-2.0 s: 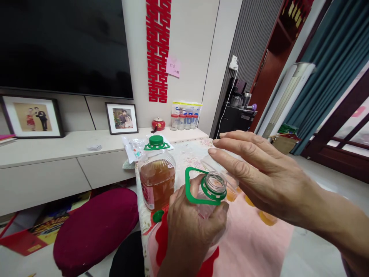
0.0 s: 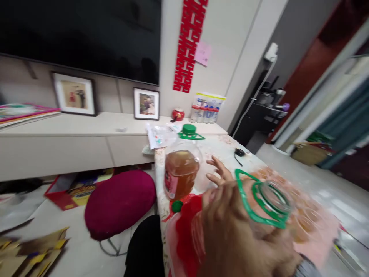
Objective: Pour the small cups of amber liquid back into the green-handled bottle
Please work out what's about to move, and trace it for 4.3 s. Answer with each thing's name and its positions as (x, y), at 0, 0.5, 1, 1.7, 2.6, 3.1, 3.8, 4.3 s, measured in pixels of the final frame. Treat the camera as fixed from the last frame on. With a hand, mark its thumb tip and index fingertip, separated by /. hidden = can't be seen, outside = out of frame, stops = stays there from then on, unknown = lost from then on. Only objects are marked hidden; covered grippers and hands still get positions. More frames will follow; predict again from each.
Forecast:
open clear bottle with green handle: (242, 223) (259, 222) (255, 221) (250, 220) stops
small clear plastic cup: hidden (259, 199) (255, 197) (283, 186) (296, 169) (299, 170) (292, 174) (298, 174)
left hand: (275, 213)/(255, 193) (274, 213)/(258, 202) unknown
right hand: (208, 172)/(210, 159) (252, 203)/(252, 201) (251, 193)/(253, 191) (276, 195)/(278, 173) (303, 179)/(306, 149) (307, 178)/(309, 150) (307, 174)/(298, 156) (321, 179)/(294, 160)

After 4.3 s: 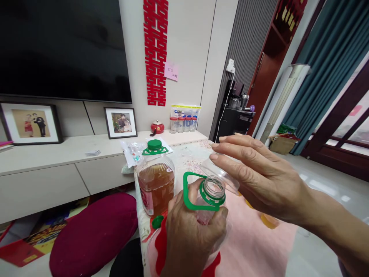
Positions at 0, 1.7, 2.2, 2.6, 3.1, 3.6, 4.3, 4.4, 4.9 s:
small clear plastic cup: (221, 183) (221, 183) (221, 183) (223, 182) (224, 182) (236, 166) (230, 166) stops

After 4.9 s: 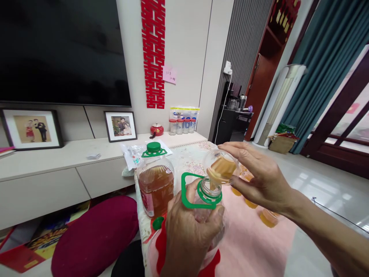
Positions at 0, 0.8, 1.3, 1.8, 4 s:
left hand: (212, 204)/(210, 185) (213, 204)/(209, 187) (212, 204)/(209, 186) (213, 203)/(210, 184) (212, 206)/(208, 193)
right hand: (230, 170)/(219, 152) (228, 167)/(217, 153) (228, 171)/(210, 157) (226, 172)/(208, 158) (224, 203)/(224, 190)

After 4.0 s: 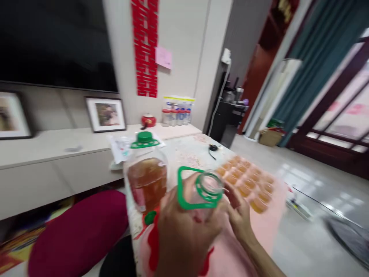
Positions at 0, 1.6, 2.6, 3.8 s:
left hand: (211, 200)/(206, 186) (213, 194)/(206, 186) (213, 200)/(206, 178) (212, 198)/(205, 177)

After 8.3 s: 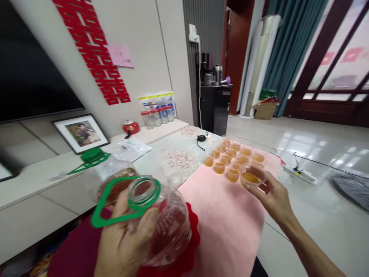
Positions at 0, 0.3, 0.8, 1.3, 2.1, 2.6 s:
open clear bottle with green handle: (160, 222) (156, 226) (154, 225) (153, 227) stops
small clear plastic cup: (253, 176) (214, 170) (155, 160) (149, 163) (135, 170) (120, 179)
left hand: (153, 199)/(149, 186) (155, 200)/(154, 187) (157, 200)/(158, 185) (158, 201)/(158, 185) (156, 199)/(157, 192) (159, 199)/(157, 194)
right hand: (244, 181)/(249, 167) (208, 180)/(209, 157) (162, 165)/(145, 144) (169, 160)/(137, 146) (152, 156)/(126, 154) (129, 176)/(111, 168)

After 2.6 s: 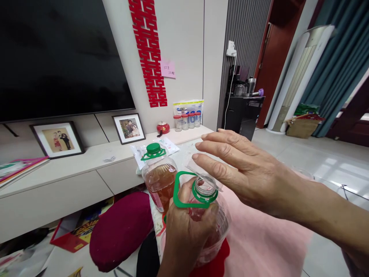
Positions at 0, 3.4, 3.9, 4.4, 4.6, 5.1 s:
small clear plastic cup: hidden (267, 190) (268, 192) (236, 163) (225, 160) (216, 163)
right hand: (217, 170)/(198, 161) (263, 189)/(269, 187) (261, 193)/(266, 185) (232, 173)/(233, 151) (224, 168)/(221, 146) (228, 168)/(215, 151)

